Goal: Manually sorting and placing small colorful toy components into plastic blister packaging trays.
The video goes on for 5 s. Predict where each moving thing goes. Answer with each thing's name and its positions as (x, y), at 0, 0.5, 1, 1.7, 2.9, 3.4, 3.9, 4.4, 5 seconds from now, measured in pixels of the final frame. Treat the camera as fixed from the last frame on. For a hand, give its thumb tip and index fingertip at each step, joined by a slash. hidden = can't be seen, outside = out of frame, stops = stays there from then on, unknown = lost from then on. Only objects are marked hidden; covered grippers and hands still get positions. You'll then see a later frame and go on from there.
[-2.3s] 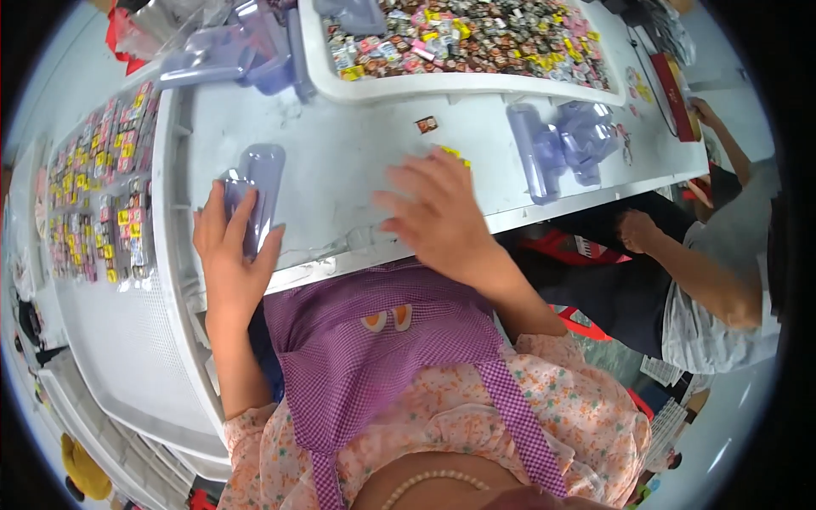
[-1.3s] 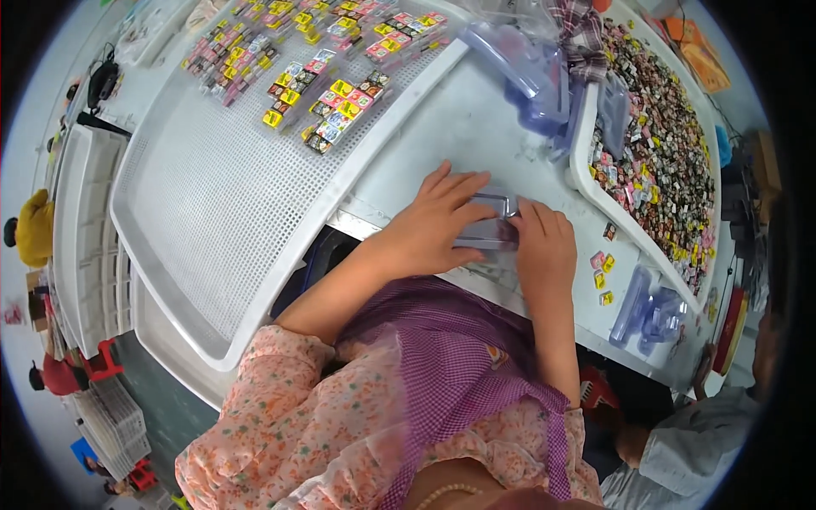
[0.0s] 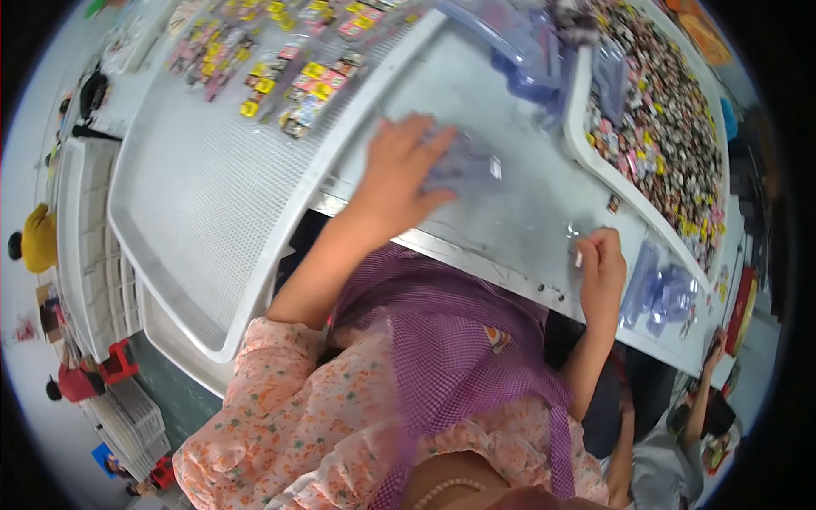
bluish plastic blister tray stack: (462, 167) (428, 127) (420, 130) stops
clear single blister tray: (558, 245) (529, 226) (513, 215) (513, 215) (513, 215) (513, 215) (513, 215) (513, 215) (515, 207)
filled blister pack: (316, 93) (316, 93) (316, 93) (332, 80) (289, 70) (285, 71) (281, 72) (262, 84) (262, 84)
filled blister pack: (265, 82) (265, 82) (265, 82) (249, 91) (220, 86) (230, 78) (241, 69) (223, 69) (223, 69)
left hand: (441, 194)/(449, 129) (425, 171)/(445, 145) (293, 140)/(307, 84) (323, 114)/(344, 60) (292, 98)/(290, 47) unknown
right hand: (581, 235)/(585, 241) (545, 218)/(556, 213) (551, 217)/(560, 210) (549, 218)/(557, 210) (552, 218)/(558, 213) (553, 217)/(557, 213) (553, 217)/(558, 214) (535, 219)/(548, 204) (546, 212)/(554, 207)

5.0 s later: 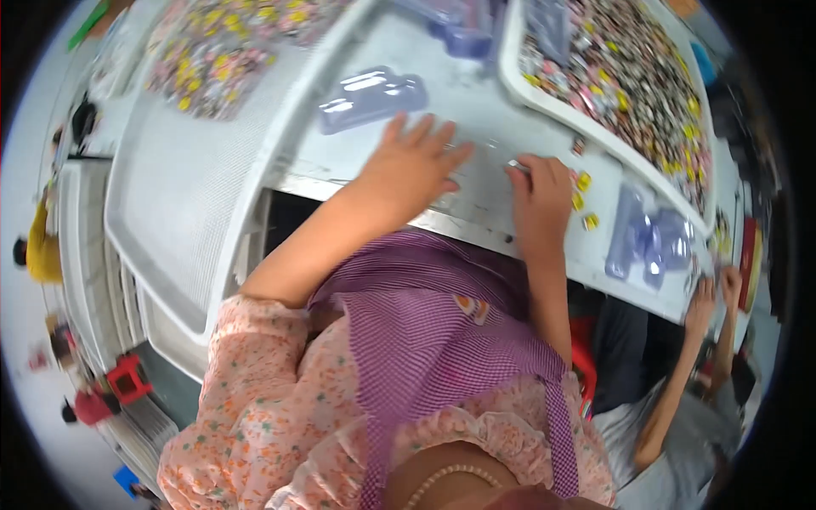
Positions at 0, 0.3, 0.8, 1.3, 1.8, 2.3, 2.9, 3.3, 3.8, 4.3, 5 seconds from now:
clear single blister tray: (485, 170) (489, 177) (503, 185) (503, 185) (503, 185) (503, 185) (494, 188) (491, 170) (473, 152) (475, 189) (475, 186)
small pink toy piece: (579, 185) (579, 185) (579, 185) (556, 171) (530, 157) (501, 143) (484, 164) (460, 151) (449, 186) (467, 144) (443, 151)
small yellow toy piece: (576, 200) (576, 200) (580, 210) (564, 210) (575, 204) (576, 200) (518, 195) (498, 202) (510, 150) (463, 237) (477, 227)
left hand: (454, 193)/(474, 149) (459, 191)/(481, 147) (466, 171)/(491, 151) (547, 191)/(565, 189) (500, 175)/(516, 164) (500, 157)/(515, 141) (472, 171)/(496, 158) (447, 154)/(465, 133) (442, 194)/(463, 170) (451, 148)/(475, 127) (430, 154)/(447, 131)
right hand: (520, 175)/(528, 168) (516, 181)/(526, 175) (575, 217)/(593, 203) (559, 220)/(572, 208) (572, 215)/(579, 199) (562, 212)/(572, 193) (493, 206)/(521, 184) (471, 215)/(496, 195) (485, 159)/(501, 142) (442, 253)/(458, 229) (458, 238)/(476, 213)

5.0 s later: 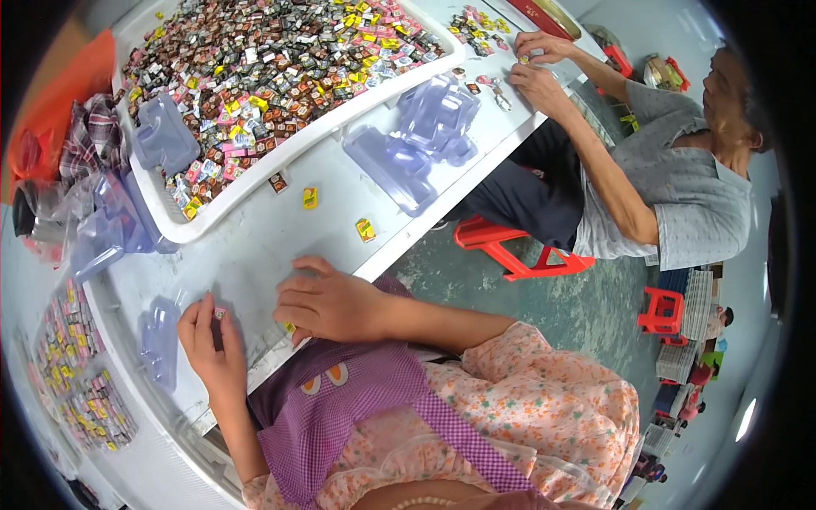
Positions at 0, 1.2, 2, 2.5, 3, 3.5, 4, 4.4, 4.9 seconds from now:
clear single blister tray: (252, 303) (252, 303) (252, 303) (252, 303) (252, 303) (261, 301) (280, 282) (277, 265) (277, 265)
small pink toy piece: (219, 312) (217, 314) (209, 327) (218, 309) (192, 326) (218, 337) (253, 285) (261, 276) (271, 265)
small yellow toy piece: (289, 328) (289, 327) (317, 263) (263, 268) (293, 337) (289, 285) (287, 252) (292, 247) (290, 254)
left hand: (220, 319)/(205, 296) (220, 320)/(203, 297) (217, 334)/(196, 316) (231, 309)/(220, 289) (207, 319)/(189, 297) (232, 331)/(214, 306) (262, 280)/(258, 256) (279, 269)/(283, 242) (282, 286)/(277, 256)
right hand: (296, 341)/(280, 318) (293, 342)/(285, 319) (325, 279)/(306, 254) (278, 278)/(256, 256) (301, 337)/(273, 315) (302, 294)/(279, 278) (300, 260)/(285, 240) (301, 256)/(290, 235) (332, 241)/(314, 210)

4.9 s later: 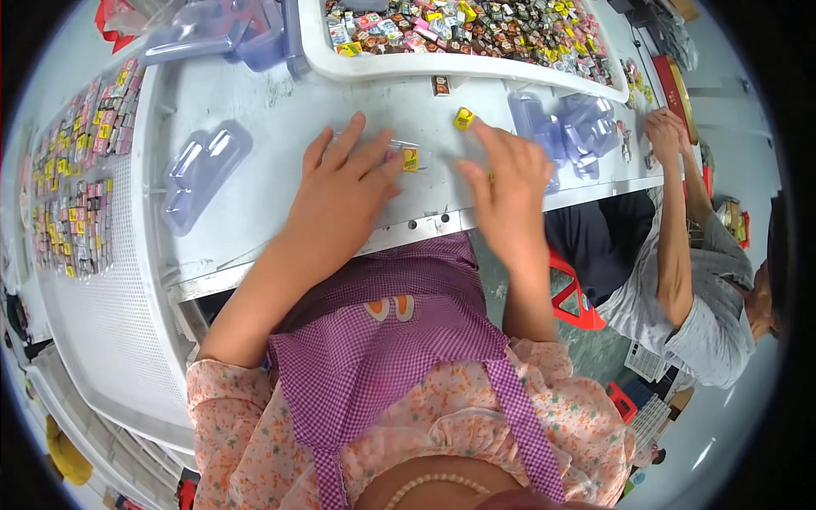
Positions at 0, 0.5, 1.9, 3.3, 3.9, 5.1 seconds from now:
small yellow toy piece: (409, 159) hidden hidden (386, 151) stops
small yellow toy piece: (464, 119) hidden (360, 159) (374, 154) stops
small yellow toy piece: (491, 180) (489, 167) (376, 153) hidden (419, 161) (419, 161)
left hand: (380, 184)/(395, 153) (450, 133)/(464, 120) (351, 173)/(355, 156) (375, 170)/(374, 152) (380, 133)/(391, 98) (411, 36)/(404, 32)
right hand: (456, 171)/(461, 134) (489, 172)/(487, 156) (386, 156)/(374, 140) (415, 164)/(409, 147) (478, 64)/(496, 45) (448, 25)/(454, 19)

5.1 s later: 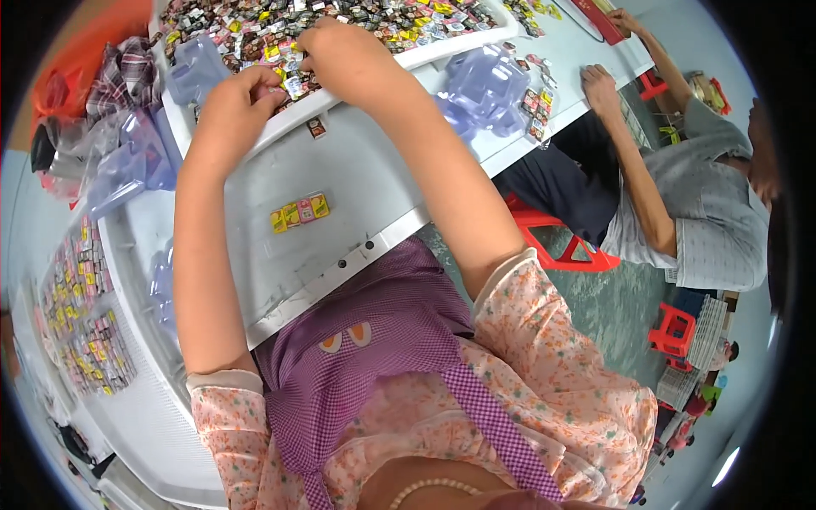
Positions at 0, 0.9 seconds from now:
small pink toy piece: (277, 93) (273, 216)
left hand: (276, 95)/(271, 93) (265, 218)/(263, 210)
right hand: (306, 63)/(310, 53) (319, 184)/(304, 178)

